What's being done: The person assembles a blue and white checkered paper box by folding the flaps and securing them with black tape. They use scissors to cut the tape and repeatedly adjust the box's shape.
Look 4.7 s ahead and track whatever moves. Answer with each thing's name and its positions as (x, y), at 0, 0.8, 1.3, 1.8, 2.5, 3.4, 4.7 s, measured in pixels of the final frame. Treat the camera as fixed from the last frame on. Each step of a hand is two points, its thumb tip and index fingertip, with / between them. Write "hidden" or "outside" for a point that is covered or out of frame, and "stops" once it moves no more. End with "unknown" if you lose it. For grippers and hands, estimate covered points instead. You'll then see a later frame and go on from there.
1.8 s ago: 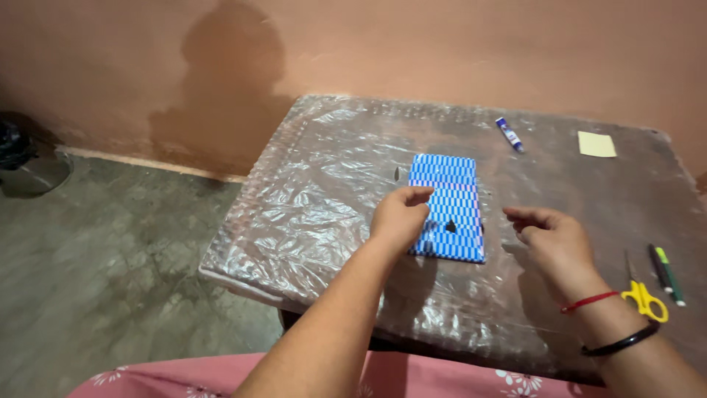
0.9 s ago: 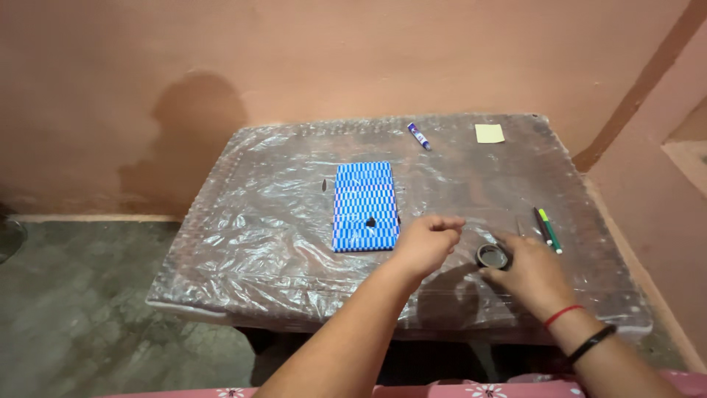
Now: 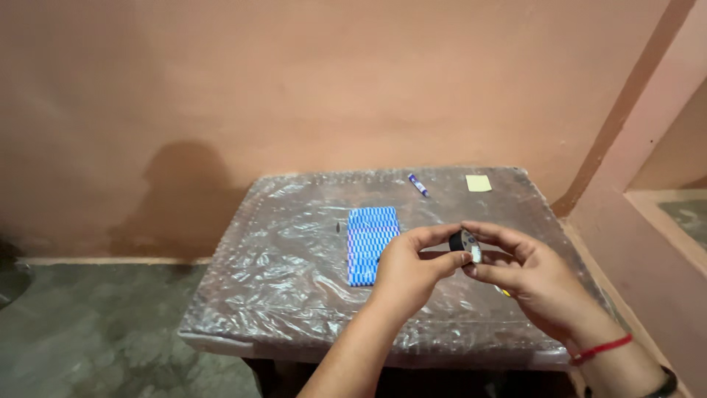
black tape roll: (465, 247) (482, 215) (505, 218) (502, 211) (499, 196) (508, 191) (508, 203)
left hand: (464, 257)/(459, 228) (444, 216)/(447, 198) (475, 225)/(473, 209) (459, 214)/(464, 195) (457, 207)/(450, 202) (475, 195)/(481, 180) (486, 201)/(492, 196)
right hand: (474, 267)/(464, 229) (488, 237)/(480, 194) (519, 239)/(503, 202) (507, 233)/(507, 189) (487, 224)/(510, 173) (513, 223)/(530, 173) (489, 235)/(515, 173)

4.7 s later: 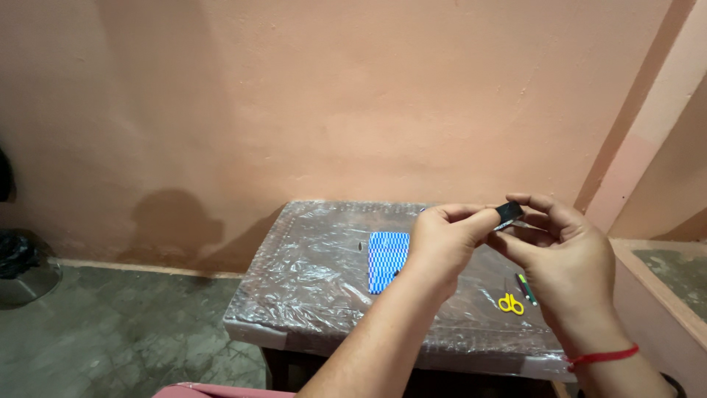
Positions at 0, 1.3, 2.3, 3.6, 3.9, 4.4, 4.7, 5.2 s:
black tape roll: (507, 216) (515, 202) (490, 216) (488, 233) (487, 232) (482, 232) stops
left hand: (495, 214)/(498, 213) (482, 203)/(494, 196) (503, 239)/(498, 224) (493, 262)/(491, 249) (491, 258)/(493, 249) (490, 258)/(490, 248) stops
right hand: (497, 231)/(511, 199) (520, 203)/(515, 193) (505, 226)/(497, 203) (512, 233)/(494, 218) (506, 235)/(492, 221) (506, 237)/(490, 217) (506, 238)/(489, 223) (504, 235)/(491, 223)

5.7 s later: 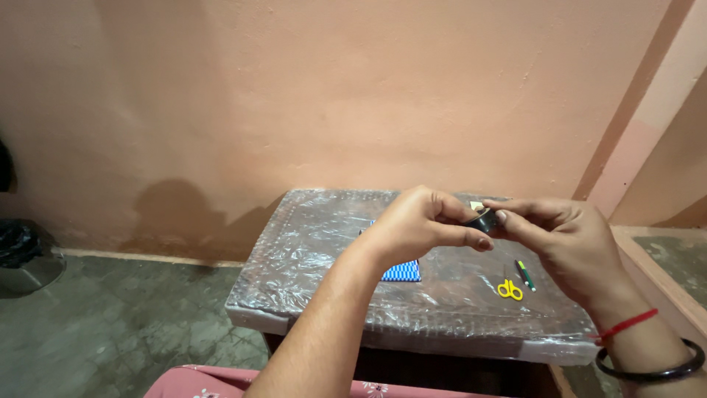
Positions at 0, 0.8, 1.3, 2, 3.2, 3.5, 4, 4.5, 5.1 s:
black tape roll: (481, 221) (479, 222) (484, 225) (490, 217) (489, 216) (490, 219) (490, 217) (503, 209) (518, 206)
left hand: (483, 246)/(481, 236) (482, 247)/(485, 236) (485, 248)/(485, 238) (493, 240)/(475, 216) (476, 206)/(475, 200) (476, 213)/(472, 202) (470, 208)/(464, 204) (486, 207)/(484, 200) (491, 205)/(491, 199)
right hand: (507, 216)/(491, 208) (504, 222)/(491, 210) (504, 217)/(494, 209) (496, 214)/(497, 200) (485, 238)/(487, 204) (486, 237)/(489, 206) (489, 235)/(486, 201) (511, 232)/(508, 193) (506, 228)/(520, 186)

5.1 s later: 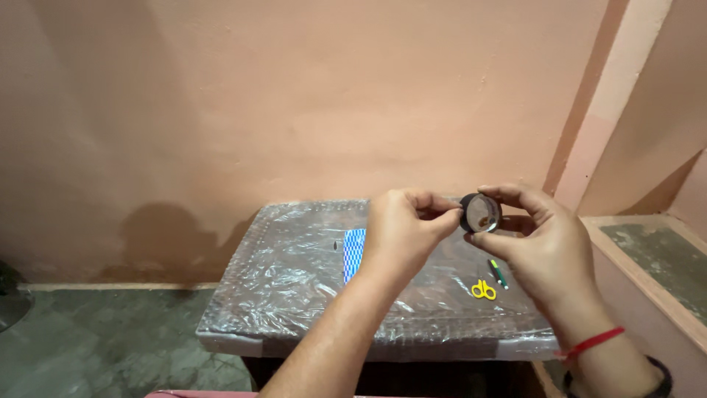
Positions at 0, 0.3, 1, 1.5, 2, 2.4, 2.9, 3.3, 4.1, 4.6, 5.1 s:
left hand: (454, 214)/(455, 208) (447, 209)/(442, 210) (460, 214)/(467, 208) (460, 211)/(455, 213) (454, 210)/(461, 206) (461, 215)/(460, 218) (455, 216)/(450, 218) (451, 204)/(455, 204) (453, 208)/(446, 211) (440, 193)/(448, 199) (459, 201)/(456, 207)
right hand: (471, 236)/(482, 193) (460, 235)/(474, 195) (483, 238)/(477, 204) (484, 246)/(479, 212) (488, 243)/(484, 207) (488, 243)/(486, 202) (474, 246)/(475, 205) (479, 235)/(481, 195) (474, 245)/(475, 207) (478, 240)/(473, 206) (482, 237)/(478, 201)

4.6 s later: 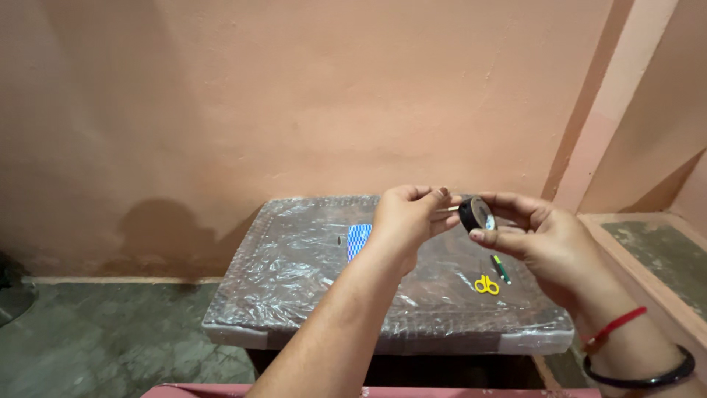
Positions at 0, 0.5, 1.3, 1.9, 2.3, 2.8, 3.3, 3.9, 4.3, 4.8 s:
black tape roll: (476, 214) (478, 209) (472, 219) (476, 212) (472, 215) (465, 228) (481, 218) (483, 212) (470, 212) (460, 217)
left hand: (440, 189)/(448, 195) (459, 196)/(457, 203) (456, 210)/(449, 214) (446, 202)/(454, 208) (449, 213)/(445, 215) (451, 208)/(446, 220) (459, 201)/(464, 207) (461, 209)/(457, 213) (450, 210)/(436, 215) (437, 208)/(441, 217)
right hand: (479, 235)/(473, 201) (482, 231)/(478, 196) (473, 239)/(473, 199) (476, 233)/(475, 191) (469, 238)/(473, 194) (473, 246)/(460, 213) (499, 224)/(472, 205) (479, 233)/(483, 196) (459, 229)/(463, 191) (450, 234)/(451, 197)

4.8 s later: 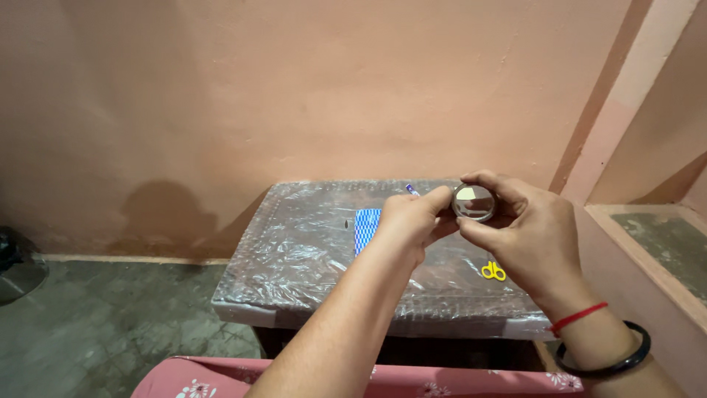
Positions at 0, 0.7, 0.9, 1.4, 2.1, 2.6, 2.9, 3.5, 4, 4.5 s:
black tape roll: (473, 202) (490, 189) (487, 196) (486, 194) (491, 190) (516, 186) (506, 189) (481, 206) (455, 236) (441, 247)
left hand: (449, 193)/(452, 203) (461, 184)/(472, 189) (460, 189)/(466, 191) (464, 196)/(463, 188) (456, 179)/(463, 182) (444, 173)/(473, 180) (471, 183)/(476, 189) (447, 207)/(455, 215) (438, 230)/(441, 234) (424, 243)/(429, 246)
right hand: (464, 219)/(466, 181) (486, 204)/(488, 171) (475, 217)/(483, 180) (474, 205)/(489, 173) (474, 200)/(497, 174) (491, 189)/(524, 178) (489, 195)/(517, 179) (472, 216)/(479, 197) (468, 233)/(462, 230) (454, 243)/(446, 243)

